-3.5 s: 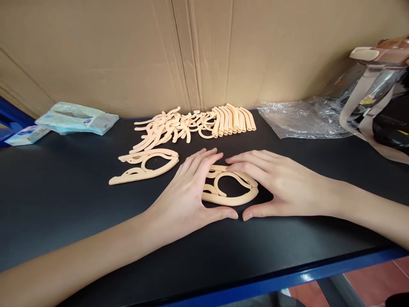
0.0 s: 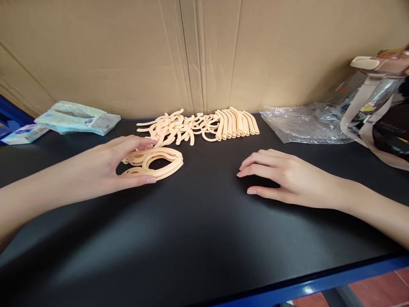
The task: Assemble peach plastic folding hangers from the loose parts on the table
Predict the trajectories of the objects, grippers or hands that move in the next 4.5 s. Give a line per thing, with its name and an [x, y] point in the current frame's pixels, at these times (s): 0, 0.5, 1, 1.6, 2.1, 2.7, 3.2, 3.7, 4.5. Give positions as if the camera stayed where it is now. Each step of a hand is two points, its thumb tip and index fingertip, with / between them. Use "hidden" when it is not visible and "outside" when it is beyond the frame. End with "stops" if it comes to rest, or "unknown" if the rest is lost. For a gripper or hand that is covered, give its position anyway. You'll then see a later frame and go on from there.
assembled peach folding hanger: [153, 162] [153, 162] [151, 163] [151, 163] [143, 160] stops
assembled peach folding hanger: [153, 169] [153, 169] [153, 169] [151, 170] [143, 167] stops
left hand: [158, 174]/[156, 145] [155, 180]/[155, 144] [141, 180]/[140, 138] [136, 180]/[139, 139] [134, 169]/[135, 137] [135, 169]/[134, 136] [145, 165]/[139, 127] [194, 219]/[210, 194] [192, 217]/[207, 195]
right hand: [251, 190]/[241, 179] [251, 191]/[241, 179] [251, 190]/[241, 179] [251, 191]/[241, 180] [252, 191]/[242, 180] [252, 191]/[242, 180] [252, 191]/[242, 180] [246, 186]/[237, 176] [192, 134]/[188, 123]

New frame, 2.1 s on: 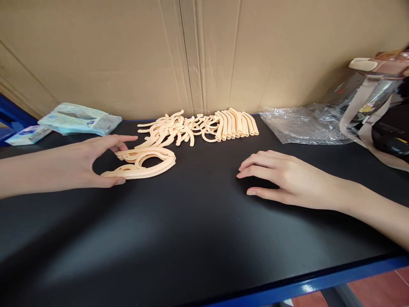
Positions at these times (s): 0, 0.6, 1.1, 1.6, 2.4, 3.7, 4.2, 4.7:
left hand: [135, 169]/[136, 138] [136, 169]/[134, 137] [145, 166]/[140, 129] [194, 218]/[209, 195] [191, 217]/[206, 195] [191, 212]/[208, 195] stops
right hand: [251, 191]/[241, 180] [251, 191]/[241, 180] [251, 192]/[241, 181] [245, 186]/[236, 177] [192, 135]/[188, 124] [199, 148]/[202, 145] [187, 119]/[185, 119] [213, 102]/[216, 107]

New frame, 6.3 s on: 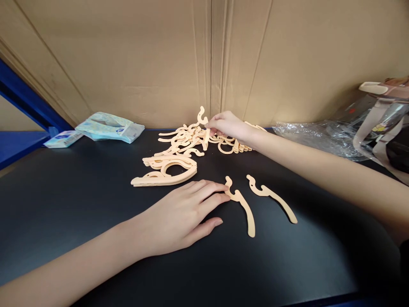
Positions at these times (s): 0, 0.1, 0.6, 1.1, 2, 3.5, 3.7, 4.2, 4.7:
assembled peach folding hanger: [167, 169] [167, 169] [167, 169] [167, 169] [167, 173] [176, 167] [174, 167] [169, 167] [169, 167]
assembled peach folding hanger: [167, 176] [167, 176] [167, 176] [167, 176] [168, 181] [179, 175] hidden hidden hidden
peach hanger hook: hidden hidden hidden hidden [225, 143] [250, 200] stops
flat notched peach hanger arm: [187, 151] [187, 151] [185, 153] [186, 141] hidden hidden hidden hidden hidden
left hand: [219, 219]/[232, 202] [219, 220]/[232, 203] [219, 220]/[232, 203] [220, 219]/[232, 202] [172, 184]/[185, 153] [195, 184]/[197, 149] [207, 194]/[212, 161] [207, 194]/[216, 168] [206, 193]/[216, 170]
right hand: [206, 126]/[210, 132] [202, 131]/[204, 137] [196, 153]/[200, 150] [207, 125]/[207, 126] [228, 139]/[232, 141] [223, 149]/[226, 147] [214, 144]/[217, 144] [221, 114]/[225, 117] [239, 115]/[239, 120]

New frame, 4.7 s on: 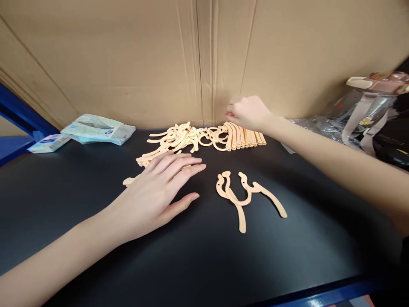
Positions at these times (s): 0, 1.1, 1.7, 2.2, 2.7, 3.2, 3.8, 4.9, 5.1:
flat notched peach hanger arm: [235, 200] [235, 200] [235, 200] [235, 200] [236, 203] [243, 218] stops
peach hanger hook: [240, 197] [240, 197] [240, 197] [240, 197] [244, 200] [248, 216] [246, 213] [267, 132] [265, 133]
curved slotted peach hanger arm: hidden [255, 134] [256, 134] [254, 134] [252, 163] [245, 168] [242, 169] [242, 169] [252, 179]
curved slotted peach hanger arm: hidden [260, 134] [261, 135] [259, 135] [248, 158] [243, 162] [251, 166] stops
left hand: [196, 193]/[206, 170] [228, 197]/[236, 186] [227, 195]/[235, 185] [227, 194]/[235, 184] [228, 199]/[237, 194] [232, 204]/[243, 199] [223, 191]/[231, 187] [226, 194]/[232, 185] [226, 193]/[231, 181]
right hand: [230, 114]/[231, 118] [247, 131]/[249, 124] [248, 128]/[254, 121] [248, 131]/[253, 121] [256, 166]/[245, 149] [246, 170]/[245, 161] [250, 183]/[242, 177] [263, 148]/[262, 154] [262, 149]/[261, 155]

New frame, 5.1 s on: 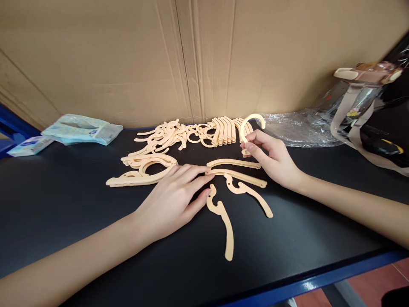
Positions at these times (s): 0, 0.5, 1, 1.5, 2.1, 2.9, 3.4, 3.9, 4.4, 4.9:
flat notched peach hanger arm: [224, 217] [224, 217] [223, 211] [223, 209] [239, 245] [239, 245] [239, 245] [239, 245] [216, 249] [214, 234]
peach hanger hook: [247, 127] [240, 134] [239, 137] [239, 136] [248, 130] [252, 128] [256, 133] [253, 148] [261, 216] [238, 269]
curved slotted peach hanger arm: [236, 175] [236, 174] [235, 174] [234, 170] [234, 178] [235, 181] [231, 184] [235, 191] [212, 213] [201, 224]
left hand: [209, 190]/[217, 178] [210, 191]/[222, 185] [211, 192]/[221, 182] [211, 191]/[219, 178] [213, 194]/[219, 175] [220, 207]/[220, 187] [211, 192]/[212, 185] [202, 188]/[210, 182] [200, 185]/[209, 187] [200, 186]/[219, 179]
right hand: [245, 144]/[245, 150] [239, 153]/[240, 157] [237, 156]/[239, 160] [239, 155]/[240, 159] [242, 149]/[244, 151] [243, 144]/[245, 147] [243, 155]/[244, 153] [241, 168]/[239, 168] [236, 211]/[227, 213] [229, 288]/[222, 278]

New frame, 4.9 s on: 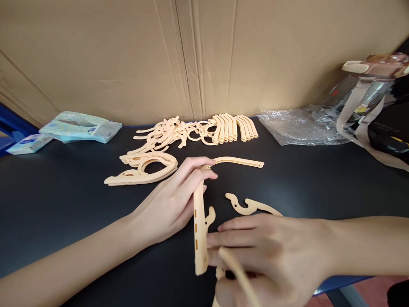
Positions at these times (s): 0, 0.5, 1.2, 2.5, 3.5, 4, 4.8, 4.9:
flat notched peach hanger arm: [213, 235] [239, 203] [223, 200] stops
flat notched peach hanger arm: [258, 206] [258, 206] [253, 204] [243, 193] stops
peach hanger hook: [238, 273] [252, 176] [246, 173] [225, 165] [219, 172] [225, 159] stops
curved slotted peach hanger arm: [200, 226] [202, 217] [193, 204] [212, 183] [206, 191] [206, 186] stops
left hand: [199, 187]/[218, 179] [195, 190]/[222, 184] [209, 192]/[223, 176] [207, 189]/[216, 180] [215, 198]/[212, 194] [214, 194]/[220, 184] stops
right hand: [229, 295]/[221, 282] [238, 195]/[238, 199] [233, 191]/[230, 194] [238, 156]/[238, 171] [233, 174]/[230, 176] [229, 172]/[233, 168] [231, 173]/[228, 166] [231, 174]/[228, 167]

